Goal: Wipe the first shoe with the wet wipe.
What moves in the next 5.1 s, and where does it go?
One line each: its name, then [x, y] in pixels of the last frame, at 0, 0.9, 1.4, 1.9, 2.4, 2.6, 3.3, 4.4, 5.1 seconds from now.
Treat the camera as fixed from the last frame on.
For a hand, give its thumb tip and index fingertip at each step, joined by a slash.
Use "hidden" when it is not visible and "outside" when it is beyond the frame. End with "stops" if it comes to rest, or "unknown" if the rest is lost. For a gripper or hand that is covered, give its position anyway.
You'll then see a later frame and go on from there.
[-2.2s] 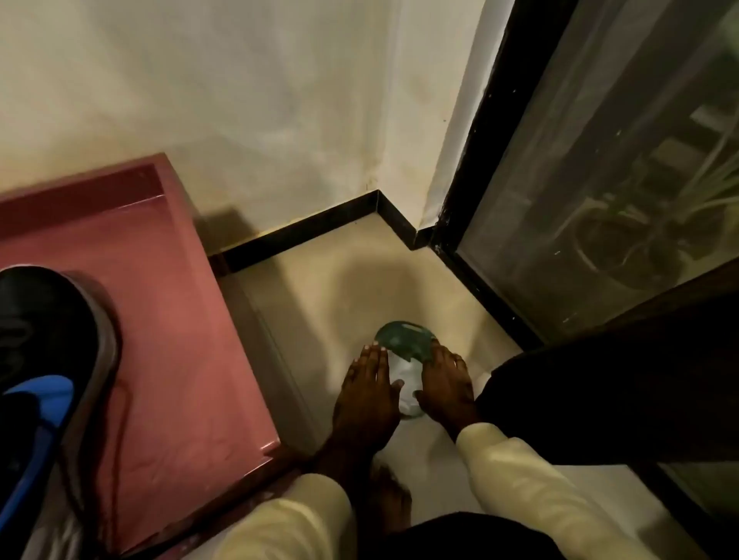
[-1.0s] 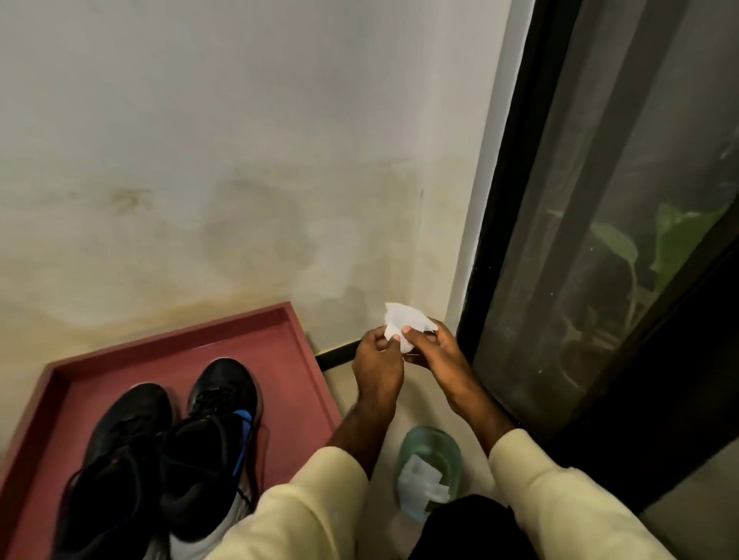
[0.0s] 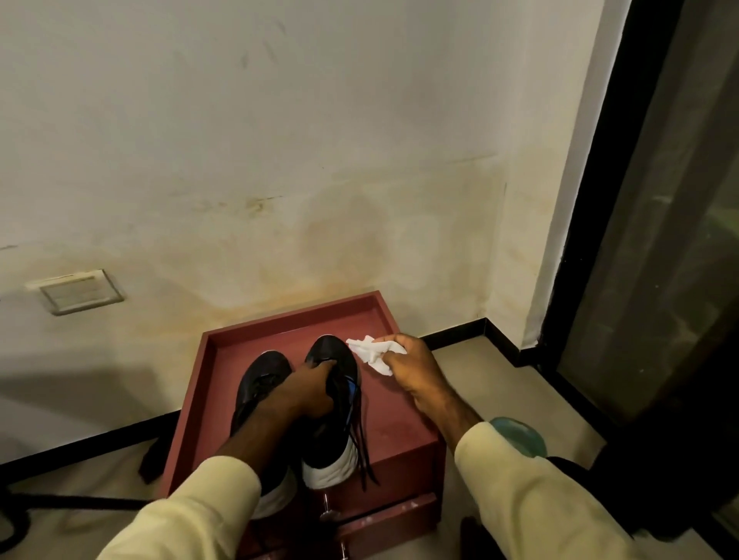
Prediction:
white wet wipe: [374, 353] [330, 320] [267, 347] [312, 316] [282, 356] [283, 346] [262, 379] [282, 344] [310, 328]
black sneaker with blue swoosh: [331, 412] [323, 387] [316, 343] [335, 372] [324, 359] [323, 375] [318, 360] [323, 372] [333, 380]
left hand: [325, 400]/[331, 356] [280, 383]/[307, 357] [286, 343]/[278, 318] [297, 354]/[307, 315] [292, 337]/[296, 313] [290, 344]/[294, 316] [278, 352]/[290, 317] [285, 341]/[291, 312] [290, 357]/[304, 316]
right hand: [379, 364]/[369, 356] [342, 332]/[334, 318] [290, 354]/[275, 344] [328, 328]/[317, 320] [311, 364]/[299, 364] [313, 353]/[299, 351] [304, 370]/[281, 370] [308, 345]/[296, 339] [346, 321]/[329, 313]

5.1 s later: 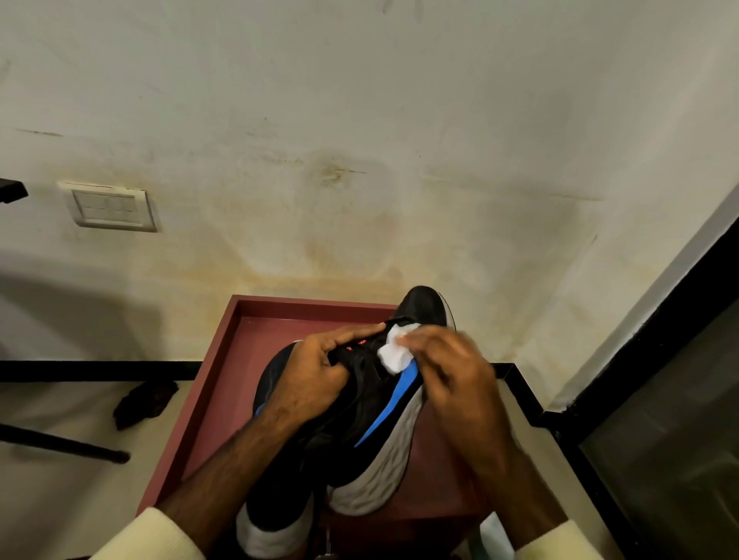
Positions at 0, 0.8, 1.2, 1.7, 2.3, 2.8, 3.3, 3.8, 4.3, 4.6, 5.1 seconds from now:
white wet wipe: [396, 350] [434, 324] [425, 331] [402, 364] [349, 438] [353, 482] [367, 430] [427, 360] [464, 340] [465, 359] [435, 371]
black sneaker with blue swoosh: [376, 404] [371, 400] [367, 401] [364, 394] [345, 385] [340, 388] [340, 386] [352, 404] [365, 427] [372, 430] [398, 423]
left hand: [346, 368]/[379, 326] [344, 362]/[378, 327] [340, 362]/[373, 328] [331, 361]/[366, 326] [313, 359]/[340, 316] [321, 354]/[336, 323] [325, 352]/[343, 325] [347, 358]/[370, 337] [340, 380]/[384, 354] [348, 384]/[393, 354] [383, 384]/[410, 357]
right hand: [430, 350]/[413, 334] [456, 334]/[443, 320] [448, 340]/[434, 327] [422, 370]/[407, 359] [379, 427]/[361, 420] [384, 462]/[361, 450] [392, 420]/[368, 409] [457, 368]/[438, 346] [488, 349]/[469, 334] [489, 366]/[469, 350] [456, 375]/[438, 364]

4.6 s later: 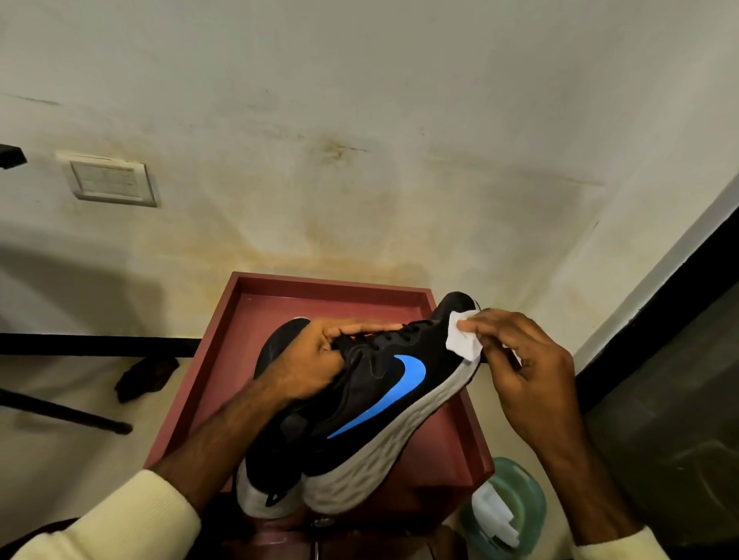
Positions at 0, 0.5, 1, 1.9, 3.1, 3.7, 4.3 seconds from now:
white wet wipe: [463, 335] [433, 346] [439, 347] [432, 373] [479, 280] [451, 270] [466, 277]
black sneaker with blue swoosh: [369, 401] [396, 393] [404, 401] [393, 432] [375, 284] [369, 295] [377, 302]
left hand: [347, 357]/[392, 328] [382, 357]/[409, 331] [399, 378]/[407, 364] [404, 353]/[395, 401] [380, 290]/[369, 308] [371, 306]/[375, 291] [370, 318]/[378, 298]
right hand: [486, 341]/[467, 325] [454, 351]/[436, 339] [456, 355]/[440, 345] [451, 371]/[436, 365] [497, 296]/[494, 271] [456, 283]/[455, 259] [475, 285]/[476, 264]

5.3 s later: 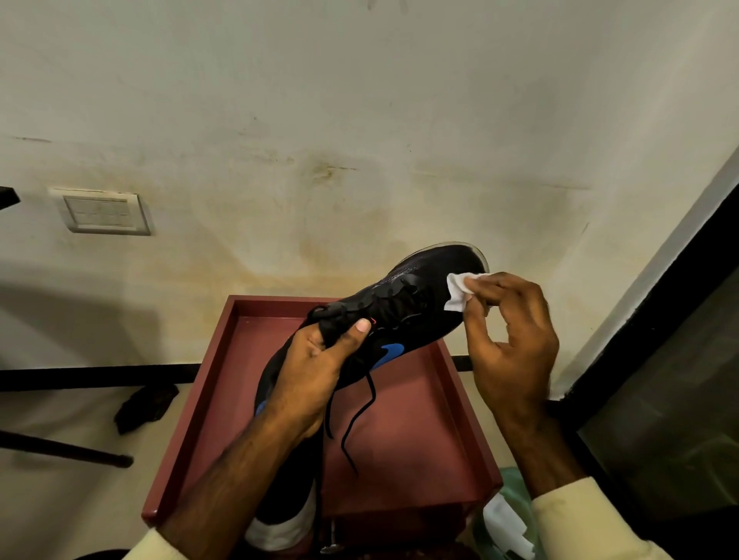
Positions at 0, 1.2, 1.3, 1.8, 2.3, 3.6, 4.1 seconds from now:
white wet wipe: [461, 292] [424, 303] [444, 296] [356, 314] [351, 328] [442, 297] [491, 263]
black sneaker with blue swoosh: [375, 321] [340, 309] [340, 311] [342, 312] [337, 313] [346, 310] [359, 297]
left hand: [366, 326]/[375, 308] [360, 354]/[351, 377] [361, 355]/[352, 378] [362, 361]/[360, 368] [361, 365]/[359, 373] [363, 335]/[346, 369] [337, 302]/[352, 291]
right hand: [478, 299]/[479, 282] [437, 298]/[423, 282] [442, 298]/[430, 283] [370, 332]/[354, 320] [378, 325]/[362, 314] [449, 301]/[441, 285] [502, 270]/[508, 252]

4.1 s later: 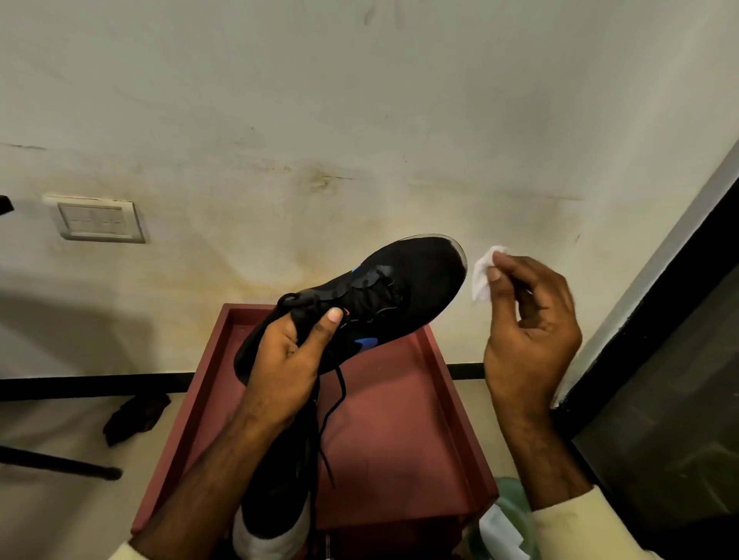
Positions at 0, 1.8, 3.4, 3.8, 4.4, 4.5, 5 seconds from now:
white wet wipe: [486, 274] [446, 283] [354, 337] [355, 300] [377, 306] [347, 304] [375, 312]
black sneaker with blue swoosh: [356, 307] hidden hidden hidden [331, 335] [321, 337] [343, 347]
right hand: [497, 281]/[502, 263] [454, 281]/[447, 262] [361, 347]/[344, 328] [383, 309]/[371, 289] [382, 308]/[373, 291] [358, 307]/[348, 289] [393, 314]/[379, 295]

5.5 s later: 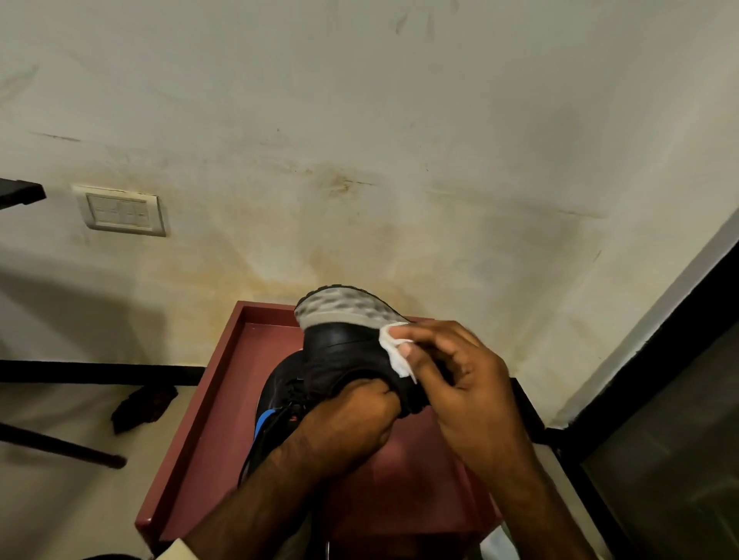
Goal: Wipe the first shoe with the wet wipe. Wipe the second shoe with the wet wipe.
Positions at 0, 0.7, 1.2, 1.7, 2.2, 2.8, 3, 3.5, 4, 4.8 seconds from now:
white wet wipe: [396, 349] [508, 331] [453, 371] [445, 385] [432, 378] [334, 390] [290, 411] [263, 432] [301, 410] [313, 389]
black sneaker with blue swoosh: [353, 346] [446, 344] [429, 412] [419, 448] [360, 511] stops
black sneaker with blue swoosh: [277, 416] [277, 416] [277, 416] [277, 416] [292, 458] [290, 419] [282, 409] [287, 396] [294, 405] [308, 436]
left hand: [381, 418]/[392, 409] [431, 354]/[439, 352] [378, 348]/[406, 353] [430, 395]/[427, 404] [310, 425]/[336, 370] [259, 387]/[313, 349] [259, 377]/[304, 339] [254, 377]/[304, 335] [274, 371]/[300, 325] [303, 385]/[330, 329]
right hand: [406, 350]/[392, 337] [528, 332]/[528, 314] [465, 360]/[457, 349] [459, 371]/[446, 360] [444, 366]/[432, 357] [352, 380]/[343, 364] [309, 410]/[293, 393] [289, 425]/[272, 417] [316, 413]/[301, 404] [325, 391]/[313, 376]

